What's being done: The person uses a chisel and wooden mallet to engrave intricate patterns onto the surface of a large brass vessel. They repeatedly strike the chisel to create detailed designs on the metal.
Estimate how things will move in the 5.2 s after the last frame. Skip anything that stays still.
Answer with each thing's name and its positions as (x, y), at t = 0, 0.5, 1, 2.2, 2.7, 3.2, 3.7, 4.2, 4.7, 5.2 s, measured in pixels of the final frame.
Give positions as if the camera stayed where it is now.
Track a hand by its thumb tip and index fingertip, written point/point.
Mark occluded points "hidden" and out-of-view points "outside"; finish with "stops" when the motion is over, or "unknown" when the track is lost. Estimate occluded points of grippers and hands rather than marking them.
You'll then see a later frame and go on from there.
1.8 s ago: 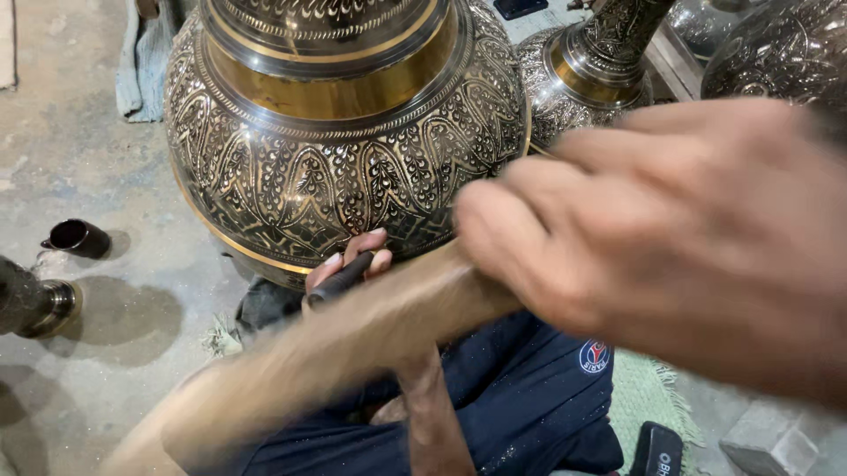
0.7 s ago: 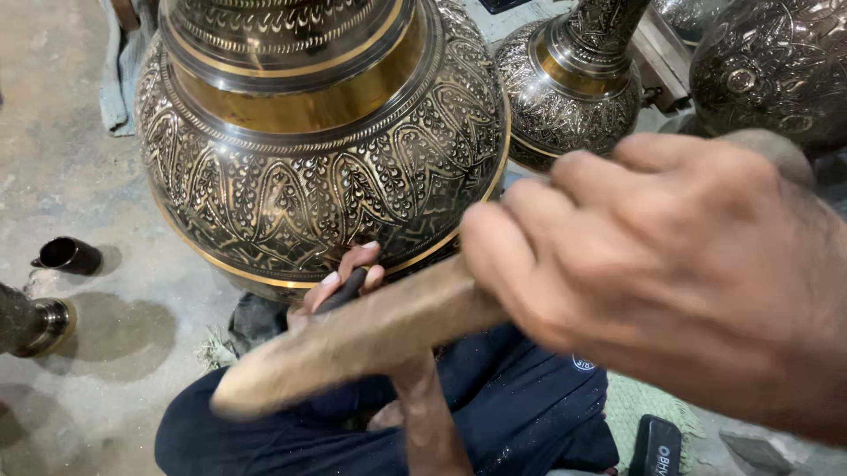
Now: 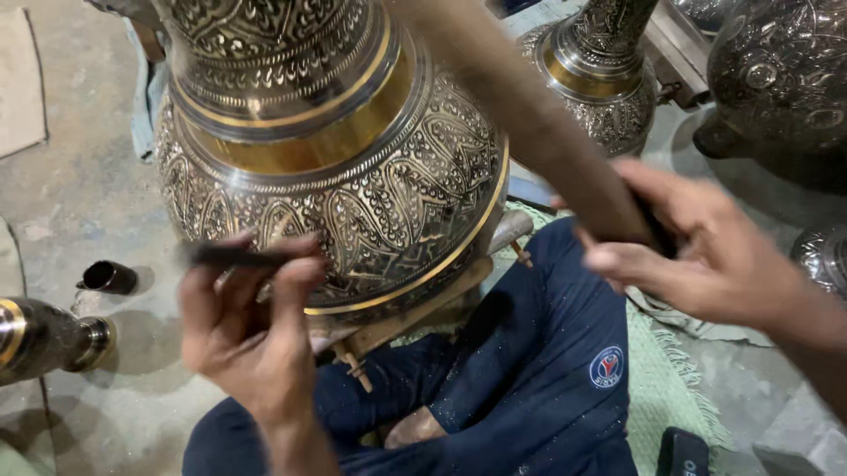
wooden mallet stick: (529, 119) (636, 245) (621, 248) (561, 248) (543, 250) (686, 315) (696, 278) (590, 276) (555, 265) (707, 318)
dark metal chisel: (245, 258) (460, 232) (457, 231) (472, 250) (491, 264) (493, 265) (458, 244) (450, 253) (459, 258) (469, 263)
left hand: (299, 261)/(247, 240) (391, 268)/(453, 198) (400, 263)/(451, 211) (427, 269)/(463, 232) (442, 246)/(501, 235) (439, 256)/(497, 244) (437, 285)/(444, 227) (398, 281)/(436, 230) (434, 279)/(462, 229) (425, 283)/(462, 236)
right hand: (594, 264)/(585, 227) (644, 353)/(642, 316) (608, 334)/(623, 310) (567, 309)/(575, 288) (552, 321)/(557, 290) (555, 306)/(576, 307) (611, 316)/(608, 293) (593, 318)/(599, 270) (595, 309)/(605, 282) (588, 295)/(610, 294)

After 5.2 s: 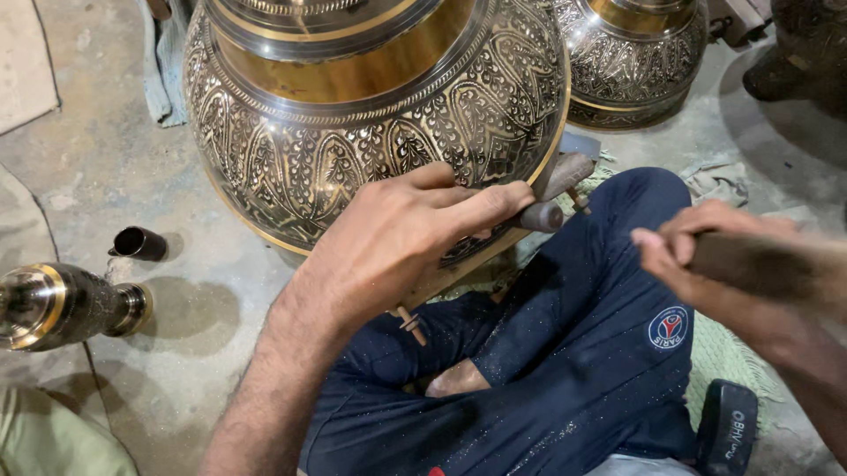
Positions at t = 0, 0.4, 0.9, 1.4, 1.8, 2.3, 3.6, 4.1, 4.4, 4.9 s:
wooden mallet stick: (781, 271) (781, 298) (688, 176) (681, 115) (509, 151) (413, 218) (399, 225) (412, 212) (370, 284) (437, 80)
dark metal chisel: (523, 217) (519, 224) (202, 196) (308, 256) hidden hidden hidden hidden hidden (250, 249)
left hand: (473, 240)/(515, 187) (480, 250)/(515, 196) (261, 197)/(219, 179) (345, 260)/(290, 239) (369, 249)/(322, 237) (366, 251)/(336, 237) (381, 274)/(332, 242) (372, 269)/(357, 252) (363, 259)/(362, 251) (306, 245)/(245, 228)
right hand: (641, 251)/(667, 249) (637, 246)/(664, 244) (643, 244)/(664, 233) (655, 228)/(656, 200) (659, 156)/(624, 95) (505, 183)/(452, 143) (434, 144)/(450, 115) (454, 134)/(467, 98) (468, 148)/(472, 103) (588, 191)/(587, 97)

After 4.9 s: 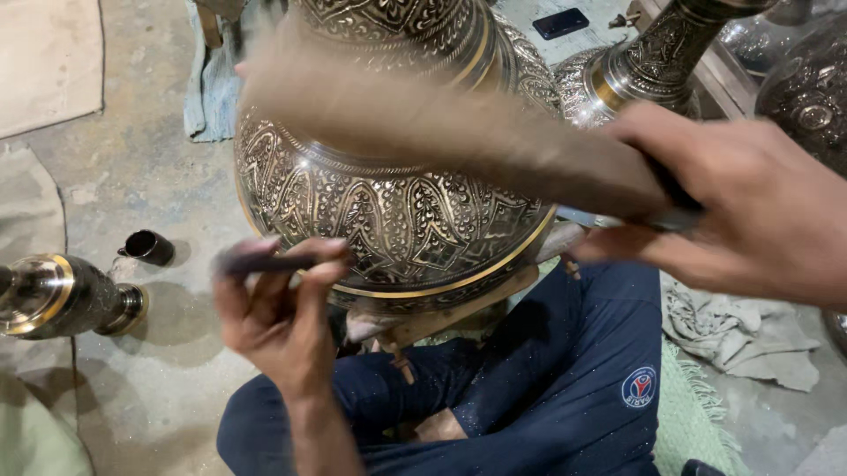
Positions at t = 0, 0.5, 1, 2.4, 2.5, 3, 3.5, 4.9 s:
wooden mallet stick: (470, 139) (625, 217) (576, 213) (476, 318) (484, 270) (435, 303) (400, 349) (588, 107)
dark metal chisel: (275, 262) (435, 248) (426, 256) (418, 256) (415, 259) (400, 273) (386, 286) (254, 273)
left hand: (327, 265)/(275, 242) (396, 262)/(428, 218) (389, 266)/(419, 224) (410, 288)/(412, 244) (400, 280)/(401, 239) (417, 290)/(414, 254) (410, 278)/(390, 258) (289, 280)/(241, 255)
right hand: (590, 256)/(598, 175) (672, 342)/(676, 282) (614, 303)/(629, 258) (597, 310)/(584, 256) (605, 284)/(592, 242) (584, 295)/(566, 256) (572, 287)/(563, 263) (623, 185)/(620, 149)

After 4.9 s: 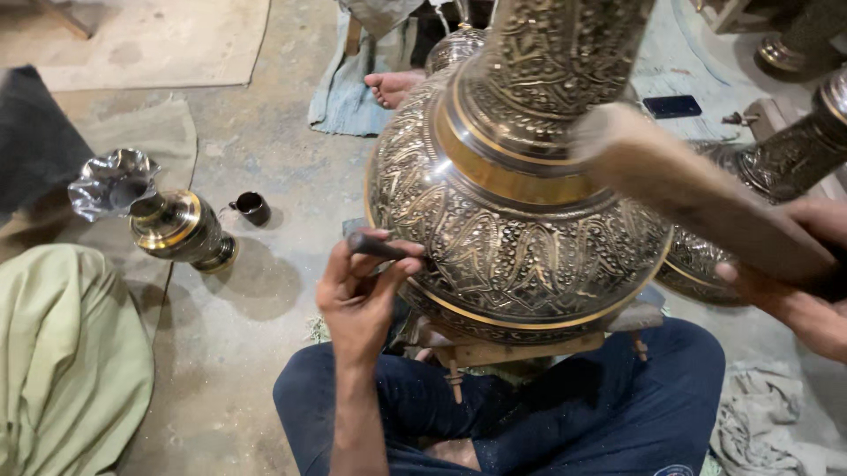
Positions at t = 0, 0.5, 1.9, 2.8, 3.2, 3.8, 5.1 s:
wooden mallet stick: (708, 198) (461, 223) (426, 221) (433, 229) (451, 222) (451, 197) (482, 256)
dark metal chisel: (384, 249) hidden hidden hidden hidden (325, 252) hidden
left hand: (407, 264)/(380, 232) (398, 270)/(385, 250) (408, 271)/(397, 245) (414, 278)/(406, 255) (412, 281)/(411, 267) (366, 261)/(325, 235) (448, 282)/(432, 258)
right hand: (721, 275)/(729, 243) (588, 216)/(536, 153) (502, 190)/(504, 165) (513, 200)/(507, 176) (482, 181)/(507, 170) (562, 231)/(557, 183) (639, 279)/(625, 236)

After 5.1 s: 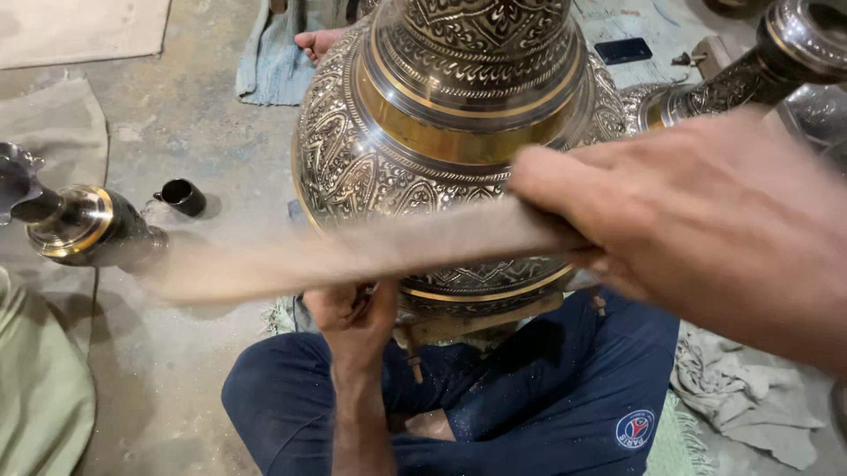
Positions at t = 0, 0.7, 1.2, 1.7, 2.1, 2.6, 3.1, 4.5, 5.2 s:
wooden mallet stick: (417, 245) (473, 243) (364, 263) (431, 255) (461, 253) (463, 251) (416, 268) (376, 298) (461, 273)
left hand: (394, 271)/(372, 248) (396, 266)/(379, 249) (395, 266)/(378, 252) (386, 266)/(378, 265) (398, 273)/(386, 251) (402, 268)/(396, 253) (402, 270)/(394, 262) (424, 248)/(402, 233) (422, 274)/(409, 240)
right hand: (578, 253)/(562, 209) (577, 222)/(582, 202) (583, 242)/(569, 186) (570, 256)/(551, 194) (550, 207)/(567, 188) (578, 218)/(589, 203) (582, 223)/(589, 197) (569, 280)/(553, 244) (564, 243)/(563, 215)

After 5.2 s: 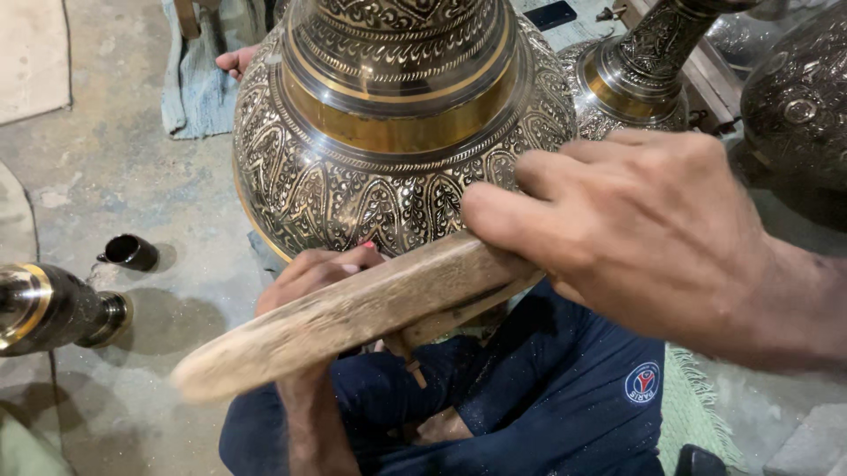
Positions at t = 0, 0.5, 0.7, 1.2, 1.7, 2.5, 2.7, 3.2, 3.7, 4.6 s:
wooden mallet stick: (417, 284) (405, 277) (418, 268) (348, 333) (341, 310) (428, 269) (439, 267) (372, 279) (304, 307) (378, 322)
left hand: (377, 294)/(358, 260) (375, 270)/(367, 272) (368, 276)/(356, 268) (342, 282)/(336, 258) (369, 267)/(350, 275) (374, 292)/(365, 263) (380, 293)/(362, 263) (367, 291)/(349, 274) (357, 286)/(341, 275) (371, 293)/(365, 266)
right hand: (517, 228)/(507, 200) (516, 218)/(498, 180) (532, 214)/(512, 185) (500, 297)/(454, 228) (524, 245)/(499, 218) (474, 209)/(493, 196) (477, 199)/(491, 190) (491, 199)/(490, 175) (472, 241)/(449, 206) (469, 246)/(425, 191)

